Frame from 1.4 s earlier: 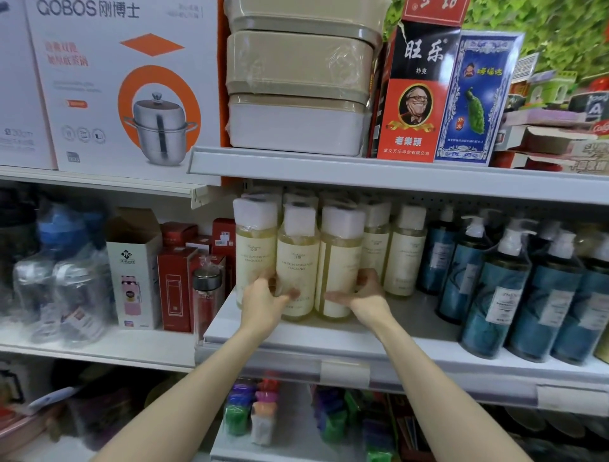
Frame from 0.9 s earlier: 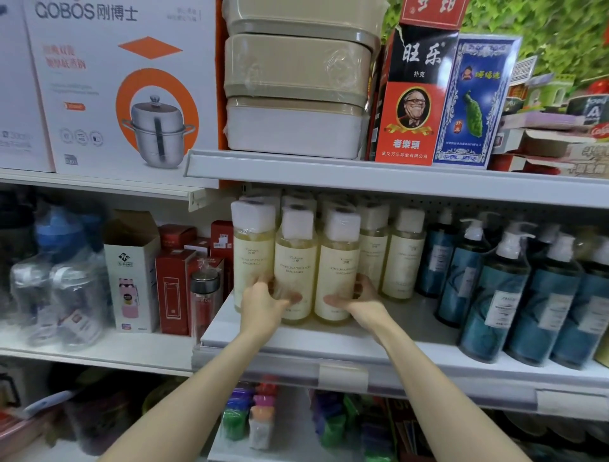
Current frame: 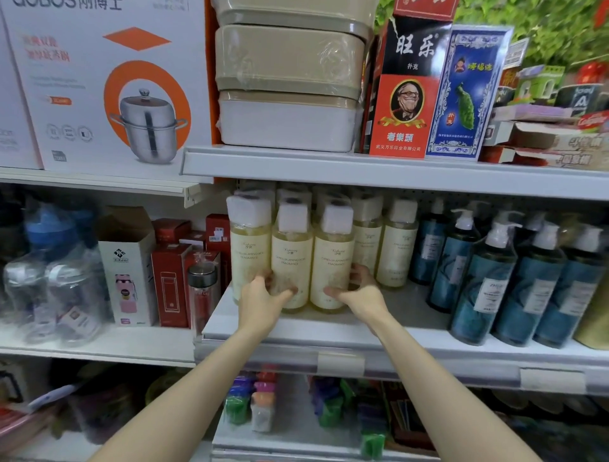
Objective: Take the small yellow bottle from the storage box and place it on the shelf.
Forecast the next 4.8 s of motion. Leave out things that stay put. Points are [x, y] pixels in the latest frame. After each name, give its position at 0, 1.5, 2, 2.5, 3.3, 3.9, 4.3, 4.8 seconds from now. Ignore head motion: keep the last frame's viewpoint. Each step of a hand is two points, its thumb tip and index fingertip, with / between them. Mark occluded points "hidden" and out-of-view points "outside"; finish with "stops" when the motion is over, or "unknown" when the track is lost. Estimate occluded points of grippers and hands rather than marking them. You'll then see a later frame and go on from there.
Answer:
small yellow bottle with white cap: [333, 257] hidden hidden hidden hidden hidden [356, 254] [356, 254]
small yellow bottle with white cap: hidden outside outside outside outside outside outside [307, 378]
small yellow bottle with white cap: hidden outside outside outside outside outside outside [409, 366]
left hand: [297, 286]/[273, 270] outside outside outside outside outside outside [348, 392]/[314, 335]
right hand: [325, 287]/[345, 265] outside outside outside outside outside outside [397, 342]/[409, 308]

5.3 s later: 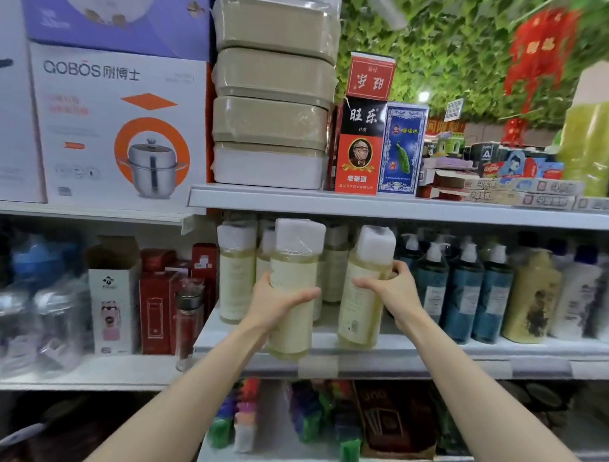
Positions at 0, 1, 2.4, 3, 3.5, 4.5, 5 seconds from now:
small yellow bottle with white cap: [294, 288] [332, 293] [342, 287] [343, 283] [344, 280] stops
small yellow bottle with white cap: [365, 287] [373, 284] [376, 283] [375, 280] stops
left hand: [318, 292]/[296, 273] [357, 297]/[324, 281] [354, 309]/[325, 293] [352, 307]/[327, 291] [356, 301]/[330, 292] [352, 301]/[329, 297] [349, 301]/[331, 298]
right hand: [353, 279]/[379, 260] [363, 279]/[380, 265] [369, 291]/[389, 273] [370, 295]/[388, 272] [369, 291]/[388, 270] [368, 293]/[386, 278] [367, 292]/[388, 278]

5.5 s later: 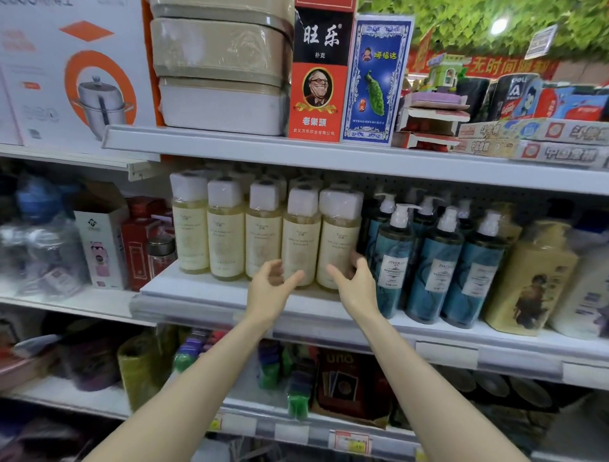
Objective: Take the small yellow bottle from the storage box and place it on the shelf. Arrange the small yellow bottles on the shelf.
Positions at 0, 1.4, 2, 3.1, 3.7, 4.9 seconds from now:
left hand: [303, 268]/[282, 257] outside outside outside outside outside
right hand: [328, 263]/[353, 250] outside outside outside outside outside

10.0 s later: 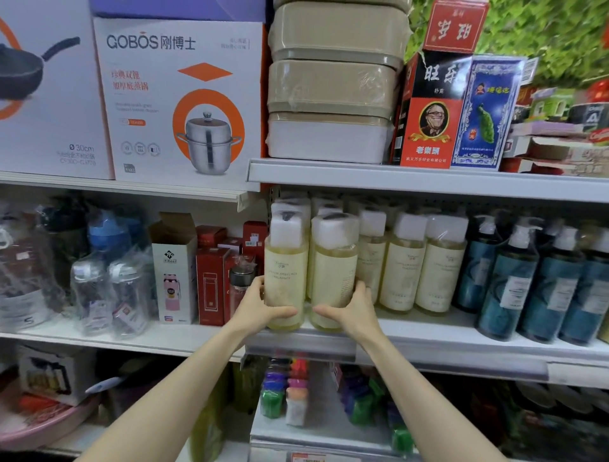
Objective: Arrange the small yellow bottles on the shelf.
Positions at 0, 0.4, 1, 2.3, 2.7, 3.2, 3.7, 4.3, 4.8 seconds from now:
left hand: [297, 309]/[277, 277] [296, 310]/[276, 281] [295, 309]/[275, 280] [293, 307]/[276, 280] [292, 307]/[274, 281] [294, 307]/[272, 276] [300, 303]/[267, 274] [458, 372]/[397, 337] outside
right hand: [311, 305]/[350, 276] [310, 307]/[347, 279] [316, 312]/[339, 284] [315, 310]/[339, 283] [313, 308]/[336, 283] [317, 308]/[340, 280] [352, 292]/[371, 273] [494, 355]/[485, 335] outside

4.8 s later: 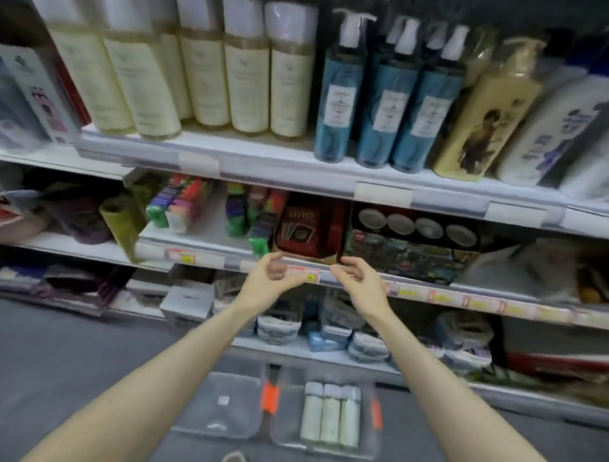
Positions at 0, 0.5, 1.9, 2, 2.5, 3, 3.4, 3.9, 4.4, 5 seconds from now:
small yellow bottle with white cap: [312, 412] [312, 412] [309, 411] [306, 410] [306, 408] [304, 390] [284, 322] [233, 194] [161, 86] [181, 78]
small yellow bottle with white cap: [330, 414] [330, 414] [326, 411] [324, 411] [324, 410] [329, 391] [323, 319] [299, 193] [226, 84] [230, 80]
left hand: [304, 275]/[284, 254] [309, 355]/[292, 350] [316, 416]/[309, 412] [313, 415]/[307, 412] [314, 411]/[307, 410] [308, 393]/[308, 392] [295, 329]/[293, 315] [257, 201]/[248, 176] [198, 104]/[180, 80] [214, 86]/[174, 66]
right hand: [330, 266]/[337, 258] [328, 357]/[333, 354] [328, 407]/[334, 409] [325, 406]/[330, 411] [316, 415]/[323, 415] [324, 397]/[331, 392] [318, 332]/[322, 319] [284, 204]/[283, 187] [210, 100]/[243, 76] [218, 94]/[249, 83]

